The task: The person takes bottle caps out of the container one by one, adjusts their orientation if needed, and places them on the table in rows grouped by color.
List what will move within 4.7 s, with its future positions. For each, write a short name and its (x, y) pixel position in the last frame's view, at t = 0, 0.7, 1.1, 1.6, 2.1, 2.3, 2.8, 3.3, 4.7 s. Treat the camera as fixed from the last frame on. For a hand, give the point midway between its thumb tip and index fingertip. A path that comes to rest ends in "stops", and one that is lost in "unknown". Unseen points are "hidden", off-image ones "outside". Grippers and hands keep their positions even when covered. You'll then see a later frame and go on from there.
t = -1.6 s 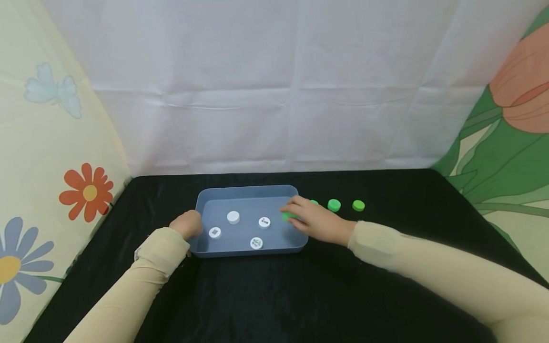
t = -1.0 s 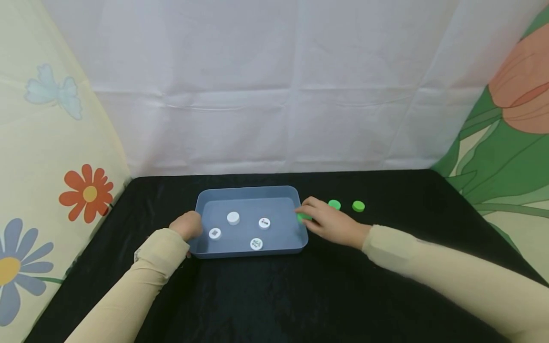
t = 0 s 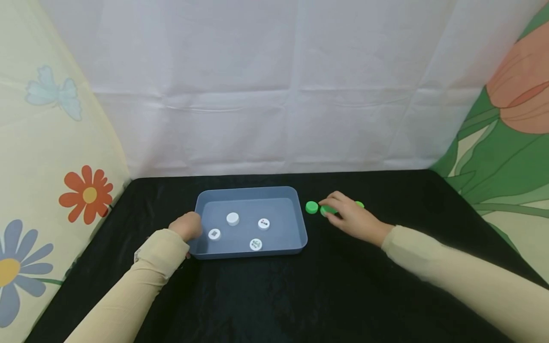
green bottle cap: (328, 210) (347, 209) (353, 209) (362, 209) (369, 208) (371, 208) (374, 206) (376, 204) (377, 203)
right hand: (334, 210) (353, 209) (359, 209) (368, 209) (376, 208) (378, 208) (383, 206) (386, 204) (388, 203)

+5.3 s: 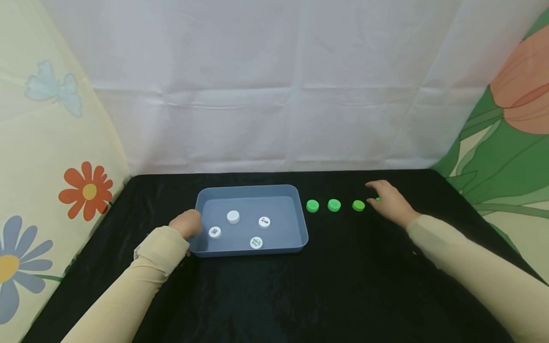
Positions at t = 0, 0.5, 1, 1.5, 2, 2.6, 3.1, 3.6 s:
right hand: (379, 192) (353, 192) (325, 199) (303, 210) (288, 218) (278, 226) (277, 233) (278, 236)

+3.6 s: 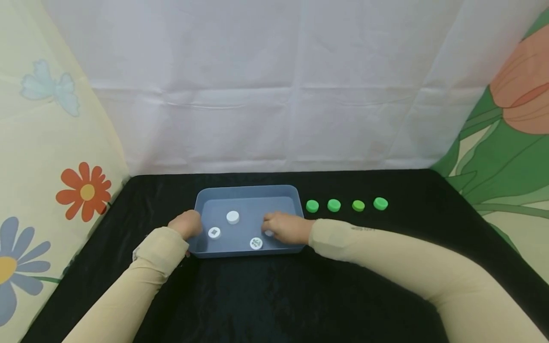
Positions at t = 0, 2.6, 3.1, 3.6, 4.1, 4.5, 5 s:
white cap with dark mark: (269, 232) (315, 229) stops
right hand: (278, 236) (325, 229) (324, 232) (317, 221) (289, 232) (276, 238) (268, 242)

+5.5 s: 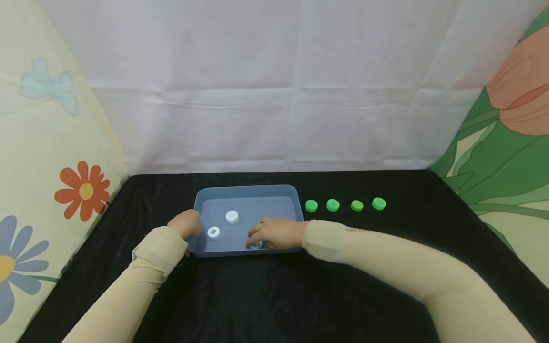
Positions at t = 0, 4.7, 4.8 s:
white cap with green print: (256, 244) (339, 229) (339, 229)
right hand: (266, 247) (347, 230) (347, 230)

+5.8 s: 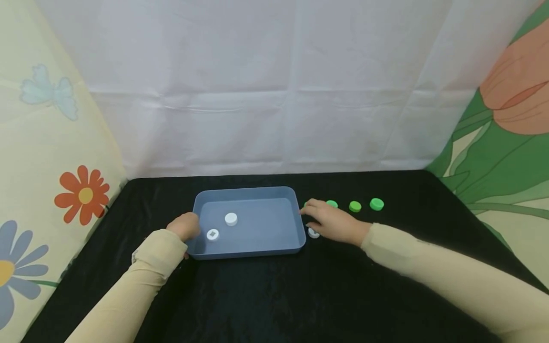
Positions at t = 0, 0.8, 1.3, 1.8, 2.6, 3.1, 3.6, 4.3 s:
right hand: (315, 221) (280, 224) (270, 225) (262, 230) (247, 228) stops

